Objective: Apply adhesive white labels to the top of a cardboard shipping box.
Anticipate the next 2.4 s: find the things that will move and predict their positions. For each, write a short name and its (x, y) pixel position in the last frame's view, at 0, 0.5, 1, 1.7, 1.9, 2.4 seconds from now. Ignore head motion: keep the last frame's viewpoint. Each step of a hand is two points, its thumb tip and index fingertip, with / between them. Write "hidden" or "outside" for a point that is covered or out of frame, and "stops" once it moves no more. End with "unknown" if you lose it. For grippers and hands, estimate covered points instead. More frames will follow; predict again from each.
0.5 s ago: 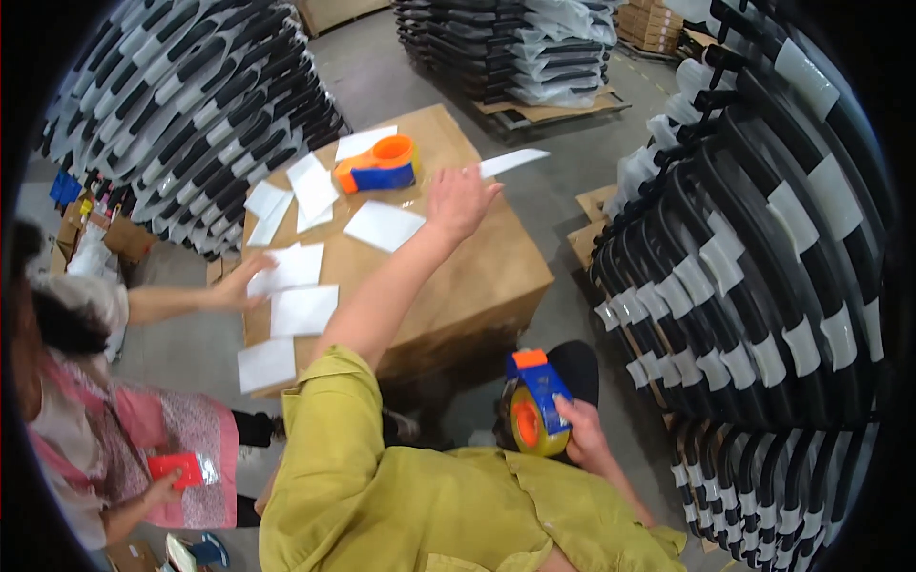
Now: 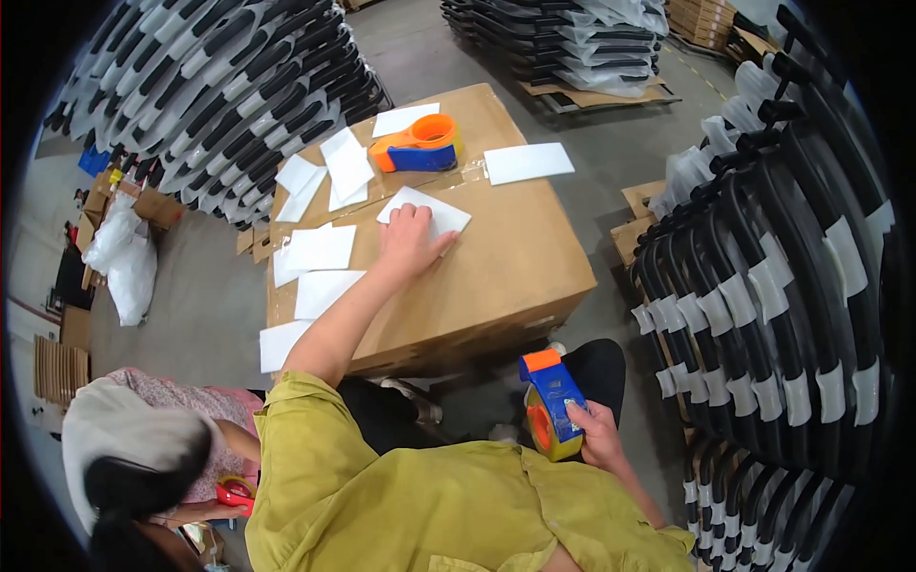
blue and orange tape dispenser: (552, 403) (550, 433) (523, 431) (510, 401) (523, 404) (542, 430)
white rectangular label sheet: (426, 214) (464, 305) (464, 305) (464, 305) (464, 305) (470, 283)
left hand: (453, 235)/(428, 217) (530, 384)/(533, 388) (499, 368)/(497, 379) (433, 239)/(423, 228) (429, 336)/(448, 355) (488, 322)/(499, 324)
right hand: (572, 406)/(554, 404) (565, 480)/(568, 456) (542, 476)/(542, 456) (528, 416)/(516, 408) (543, 425)/(533, 417) (561, 462)/(553, 447)

